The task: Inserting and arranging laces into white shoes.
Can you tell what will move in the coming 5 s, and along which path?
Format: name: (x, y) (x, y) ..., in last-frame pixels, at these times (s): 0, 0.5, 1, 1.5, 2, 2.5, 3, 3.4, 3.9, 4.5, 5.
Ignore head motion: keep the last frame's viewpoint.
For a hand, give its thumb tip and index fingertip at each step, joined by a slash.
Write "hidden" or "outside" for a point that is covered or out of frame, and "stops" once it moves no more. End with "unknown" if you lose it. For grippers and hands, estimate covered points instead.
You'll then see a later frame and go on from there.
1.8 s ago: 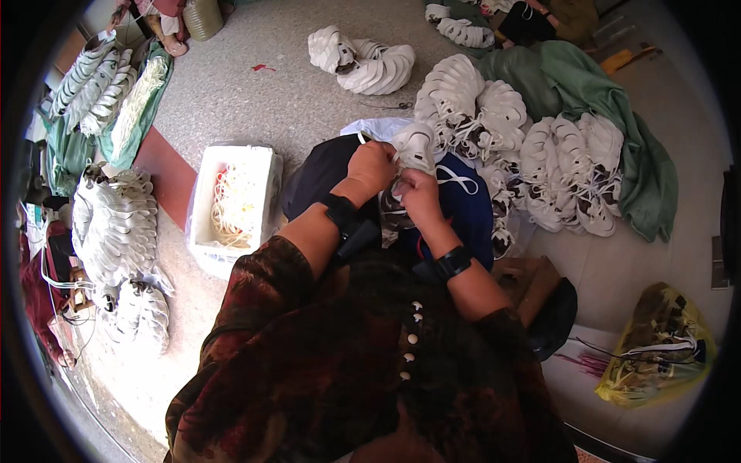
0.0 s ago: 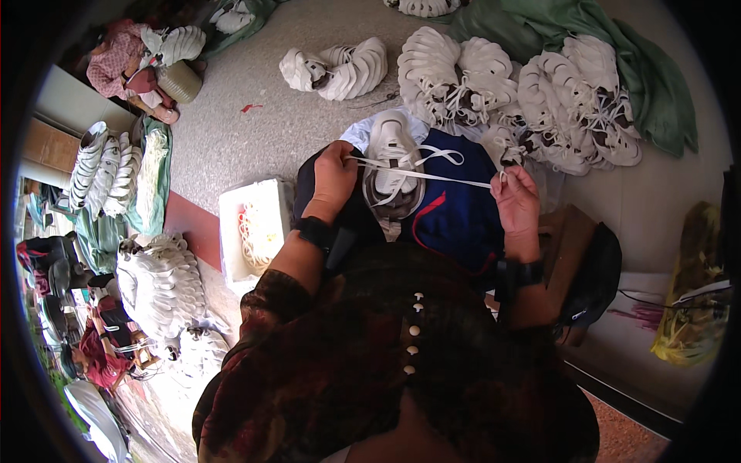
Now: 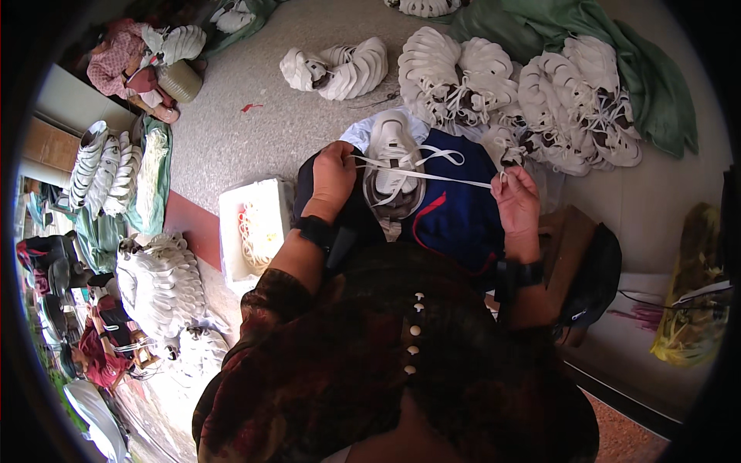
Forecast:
stack of nested white shoe uppers: (393, 166) (393, 166) (395, 157) (393, 166) (393, 166) (394, 153) (394, 153) (394, 164) (391, 153) stops
white shoelace: (417, 172) (417, 172) (425, 172) (400, 171) (396, 167) (401, 164) (401, 159) (385, 166) (398, 161) (411, 162) (406, 158)
left hand: (350, 155)/(349, 151) (352, 142)/(352, 153) (391, 188)/(384, 184) (294, 197)/(292, 195) (336, 178)/(333, 188) (400, 178)/(400, 183) (402, 180)/(405, 184) (362, 200)/(360, 204) (367, 172)/(367, 169) (375, 170)/(370, 169) (368, 179)/(366, 173)
right hand: (514, 174)/(508, 175) (516, 172)/(510, 174) (477, 185)/(481, 180) (511, 184)/(509, 183) (438, 165)/(444, 167) (417, 169)/(422, 172) (411, 181)/(414, 180) (415, 180)/(420, 183) (377, 183)/(378, 186) (386, 179)/(385, 179) (385, 182)/(388, 180)

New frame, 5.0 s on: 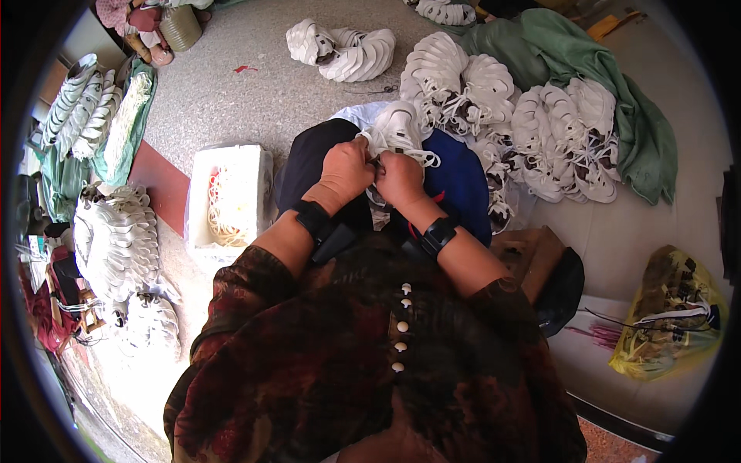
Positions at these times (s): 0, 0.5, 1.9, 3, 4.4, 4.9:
stack of nested white shoe uppers: (394, 141) (397, 150) (386, 152) hidden (377, 128) (377, 128)
white shoe upper: hidden hidden (457, 138) (399, 149) stops
left hand: (366, 163)/(365, 156) (375, 157)/(370, 137) (385, 199)/(395, 185) (394, 210)/(401, 196) (246, 171)/(243, 169) (255, 142)/(256, 143)
right hand: (382, 170)/(385, 168) (386, 210)/(384, 199) (469, 153)/(479, 143) (404, 153)/(432, 137) (466, 168)/(474, 156) (460, 163)/(469, 152)

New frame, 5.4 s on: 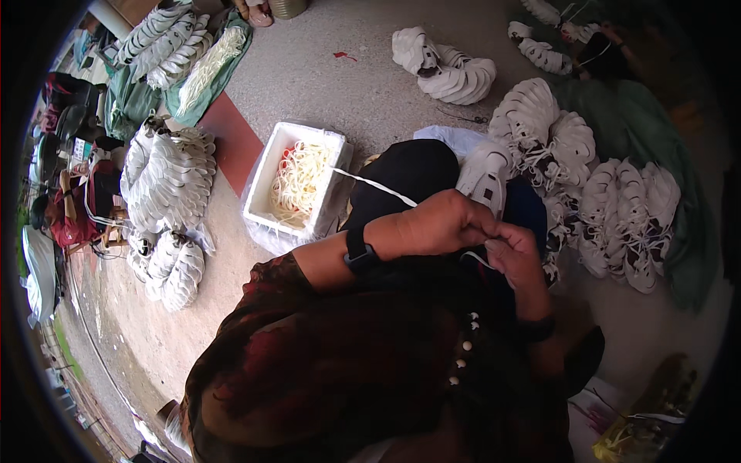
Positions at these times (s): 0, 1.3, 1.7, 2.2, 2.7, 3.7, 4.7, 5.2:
white shoe upper: (484, 185) (475, 193) stops
white shoelace: (394, 193) (389, 170) (391, 168) (398, 160) (404, 157) (486, 178) (465, 167) (508, 185)
left hand: (480, 239)/(488, 231) (464, 171)/(463, 170) (460, 171)/(460, 168) (467, 167)/(466, 166) (470, 168)/(469, 168) (472, 176)/(468, 170) (410, 151)/(408, 150) (276, 112)/(275, 113)
right hand: (488, 241)/(479, 234) (477, 180)/(490, 178) (475, 177)/(485, 176) (469, 181)/(479, 177) (472, 182)/(481, 179) (499, 185)/(500, 184) (511, 190)/(510, 189) (687, 300)/(686, 301)

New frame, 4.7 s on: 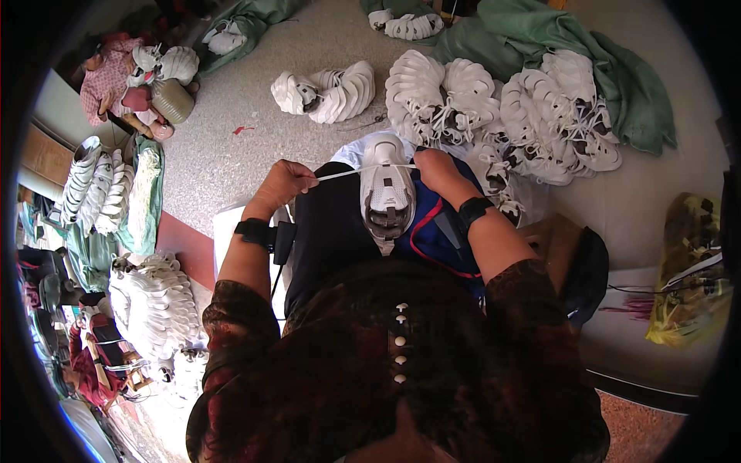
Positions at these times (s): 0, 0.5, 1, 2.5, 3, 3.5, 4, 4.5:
white shoelace: (368, 169) (396, 164) (384, 168) (360, 176) (347, 174) (362, 173) (376, 170) (356, 173)
left hand: (313, 183)/(312, 184) (200, 209)/(200, 209) (164, 275)/(165, 280) (365, 193)/(365, 191) (392, 170)/(390, 171) (389, 179)/(391, 175) (387, 192)/(388, 188) (396, 173)/(392, 174)
right hand: (423, 163)/(422, 163) (659, 150)/(659, 152) (562, 170)/(562, 170) (390, 169)/(399, 170) (399, 172)/(401, 170) stops

